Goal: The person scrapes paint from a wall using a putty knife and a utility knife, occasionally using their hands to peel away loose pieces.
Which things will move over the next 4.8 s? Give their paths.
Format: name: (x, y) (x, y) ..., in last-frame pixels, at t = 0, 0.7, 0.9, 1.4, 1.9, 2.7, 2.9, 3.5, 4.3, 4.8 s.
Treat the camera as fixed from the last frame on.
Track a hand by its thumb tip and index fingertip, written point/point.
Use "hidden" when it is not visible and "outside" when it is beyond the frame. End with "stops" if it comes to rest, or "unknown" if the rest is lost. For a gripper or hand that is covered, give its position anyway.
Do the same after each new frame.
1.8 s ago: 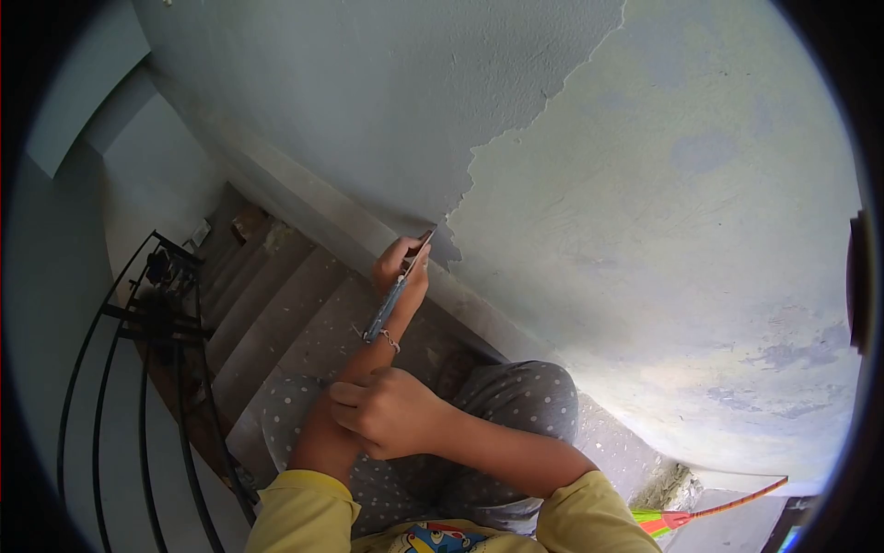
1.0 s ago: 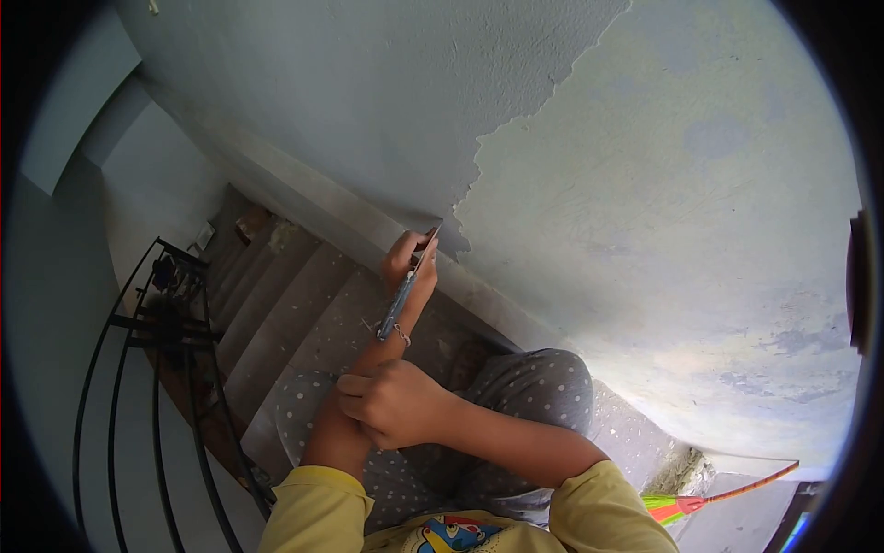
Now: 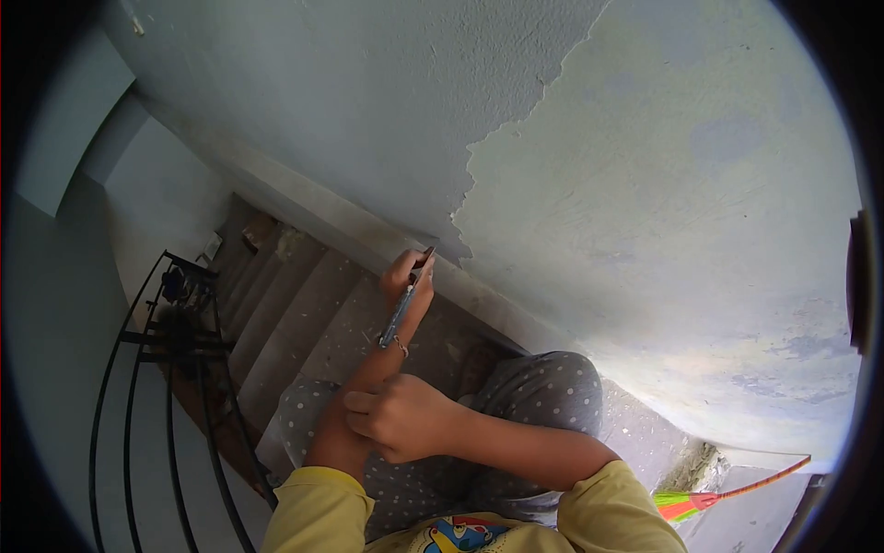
putty knife with dark handle: (409, 293) (410, 292) (410, 292) (411, 287) (409, 277) (418, 287) (422, 278) (424, 278) (382, 265) (495, 279)
left hand: (430, 259)/(424, 260) (429, 265)/(423, 266) (430, 268)/(425, 268) (427, 271)/(421, 270) (429, 263)/(423, 264) (427, 274)/(423, 272) (430, 265)/(426, 264) (434, 258)/(432, 255) (415, 223)/(405, 222) (464, 288)/(440, 243)
right hand: (379, 437)/(376, 424) (376, 437)/(374, 423) (377, 438)/(375, 424) (379, 441)/(379, 424) (384, 443)/(377, 429) (380, 440)/(378, 427) (379, 441)/(379, 427) (385, 441)/(380, 427) (393, 416)/(386, 396) (452, 274)/(472, 245)

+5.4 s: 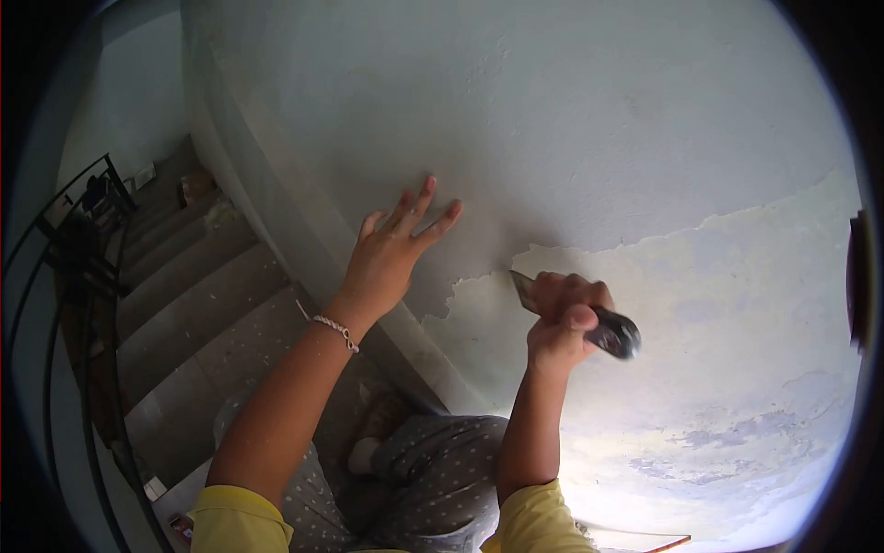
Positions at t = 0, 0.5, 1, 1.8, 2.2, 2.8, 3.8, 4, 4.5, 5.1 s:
putty knife with dark handle: (573, 312) (565, 313) (581, 334) (539, 305) (566, 335) (541, 319) (531, 330) (508, 309) (508, 318) (498, 319)
right hand: (596, 323)/(571, 311) (567, 322)/(557, 308) (592, 360)/(566, 325) (508, 300)/(516, 296) (570, 356)/(552, 329) (527, 323)/(524, 312) (523, 341)/(516, 325) (486, 296)/(494, 304) (492, 311)/(495, 311) (485, 324)/(496, 320)

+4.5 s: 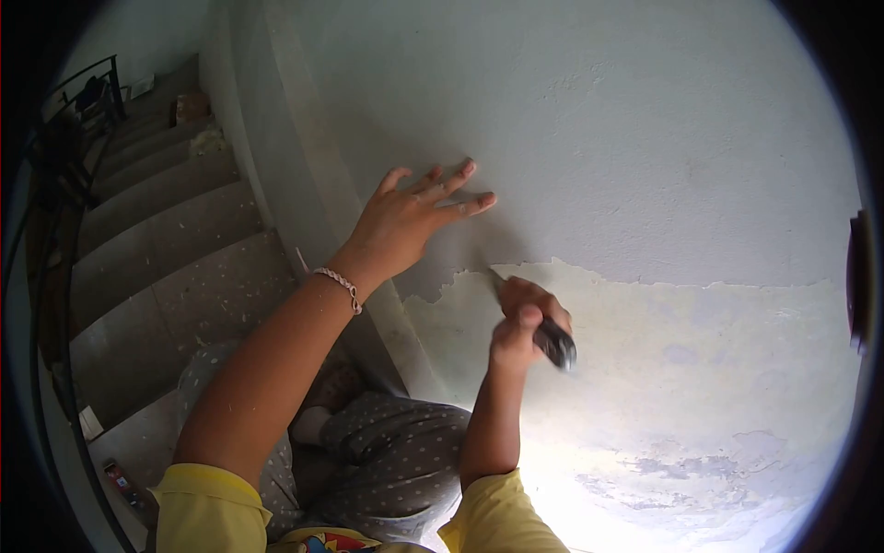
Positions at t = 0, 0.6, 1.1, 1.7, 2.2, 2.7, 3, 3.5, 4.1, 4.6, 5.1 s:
putty knife with dark handle: (536, 324) (527, 323) (539, 343) (536, 339) (514, 331) (507, 326) (506, 321) (503, 319) (529, 330) (512, 290) (520, 314)
right hand: (532, 316)/(517, 313) (525, 327)/(516, 322) (538, 352)/(523, 335) (529, 342)/(517, 330) (510, 328)/(499, 323) (507, 325)/(498, 321) (493, 306)/(488, 311) (480, 291)/(486, 309) (538, 347)/(516, 330) (506, 280)/(488, 283) (512, 292)/(503, 310)

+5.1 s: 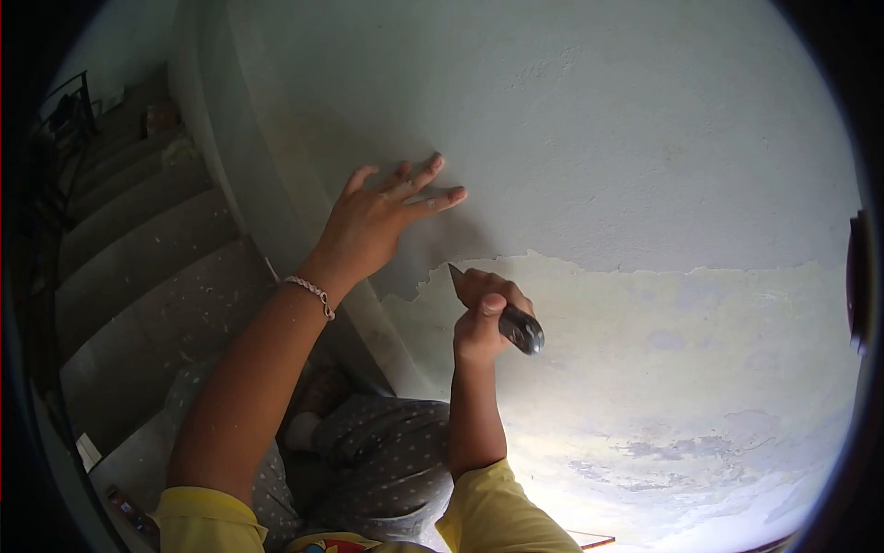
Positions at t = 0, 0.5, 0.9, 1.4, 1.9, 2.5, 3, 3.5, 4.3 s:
putty knife with dark handle: (497, 311) (474, 309) (455, 323) (477, 301) (473, 309) (452, 303) (434, 323) (463, 325) (453, 332)
right hand: (486, 290)/(480, 307) (456, 288)/(456, 298) (424, 295)/(438, 309) (479, 290)/(467, 299) (459, 288)/(455, 297) (429, 280)/(431, 291) (420, 309)/(431, 313) (454, 323)/(452, 314) (441, 331)/(440, 324)

